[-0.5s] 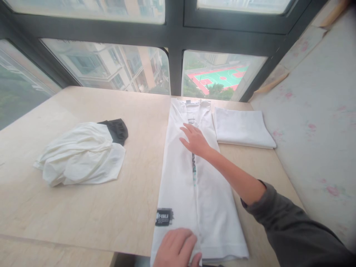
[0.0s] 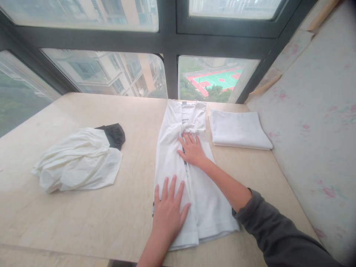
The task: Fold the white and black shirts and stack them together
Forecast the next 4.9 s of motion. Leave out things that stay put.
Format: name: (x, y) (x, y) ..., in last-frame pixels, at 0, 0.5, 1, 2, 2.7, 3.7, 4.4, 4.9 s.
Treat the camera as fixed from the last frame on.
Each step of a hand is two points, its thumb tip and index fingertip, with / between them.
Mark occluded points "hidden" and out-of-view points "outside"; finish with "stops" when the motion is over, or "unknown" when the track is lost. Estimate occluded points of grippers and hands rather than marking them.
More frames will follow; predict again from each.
white T-shirt with large graphic print: (188, 172) (190, 173) (194, 183) (205, 216) (191, 178) (191, 182) (192, 200) (193, 211)
left hand: (185, 201)/(185, 183) (185, 207)/(186, 188) outside/(202, 239) unknown
right hand: (179, 151)/(178, 139) (185, 160)/(185, 147) (215, 246)/(208, 217) outside (216, 153)/(214, 147) (201, 185)/(197, 171) (225, 225)/(215, 209) outside/(226, 254)

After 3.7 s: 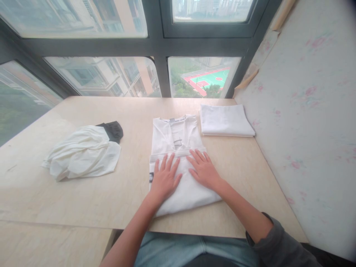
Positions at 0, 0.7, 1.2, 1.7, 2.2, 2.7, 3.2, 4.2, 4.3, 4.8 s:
white T-shirt with large graphic print: (180, 166) (181, 180) (182, 188) (181, 196) (177, 160) (177, 159) (186, 177) (202, 199) (205, 195) (229, 119)
left hand: (180, 174)/(180, 160) (161, 220)/(163, 199) (145, 240)/(156, 232) (133, 244)/(134, 238) (155, 148)/(151, 141) (177, 160)/(175, 149) (177, 174)/(174, 162) (182, 201)/(180, 198) (184, 194)/(181, 191) (207, 115)/(205, 112)
right hand: (190, 169)/(187, 158) (210, 199)/(201, 188) (223, 239)/(209, 221) (239, 218)/(234, 213) (201, 139)/(201, 132) (183, 155)/(183, 146) (193, 170)/(193, 159) (232, 186)/(231, 181) (235, 182)/(232, 174) (265, 107)/(265, 98)

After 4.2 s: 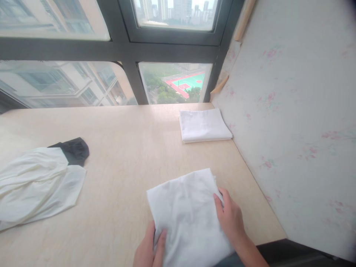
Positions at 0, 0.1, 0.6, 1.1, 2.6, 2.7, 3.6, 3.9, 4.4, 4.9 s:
white T-shirt with large graphic print: (188, 218) (190, 213) (206, 127) stops
off-white T-shirt with small chest lettering: (36, 185) (36, 185) (36, 185) (36, 185) hidden hidden (130, 203) (123, 202) (129, 202) (156, 181)
left hand: (164, 230)/(163, 223) (166, 219)/(163, 215) (184, 125)/(181, 122) (181, 170)/(183, 171) unknown
right hand: (216, 197)/(215, 190) (219, 192)/(216, 183) (237, 113)/(237, 104) (206, 163)/(200, 164) (177, 178)/(170, 179) (177, 178)/(170, 179) (178, 178)/(176, 184) (185, 166)/(180, 167) (180, 181)/(174, 176) (196, 159)/(196, 155)

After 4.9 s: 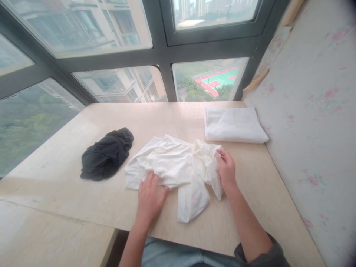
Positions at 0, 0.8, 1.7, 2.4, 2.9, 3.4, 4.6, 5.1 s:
off-white T-shirt with small chest lettering: (177, 169) (184, 176) (172, 176) (167, 182) (170, 181) (172, 178) (173, 190) (172, 189)
left hand: (165, 187)/(158, 175) (156, 169)/(157, 165) (157, 173)/(153, 167) (145, 174)/(154, 167) (148, 181)/(147, 182) (142, 206)/(151, 198) (132, 177)/(134, 176) (131, 165)/(133, 164)

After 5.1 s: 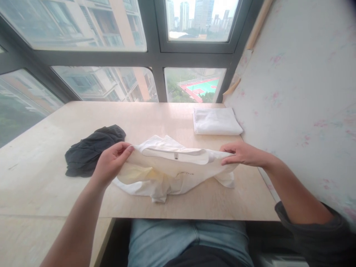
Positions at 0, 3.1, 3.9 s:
off-white T-shirt with small chest lettering: (171, 168) (167, 156) (164, 157)
right hand: (219, 162)/(228, 161) (189, 98)/(187, 94) (222, 188)/(215, 184)

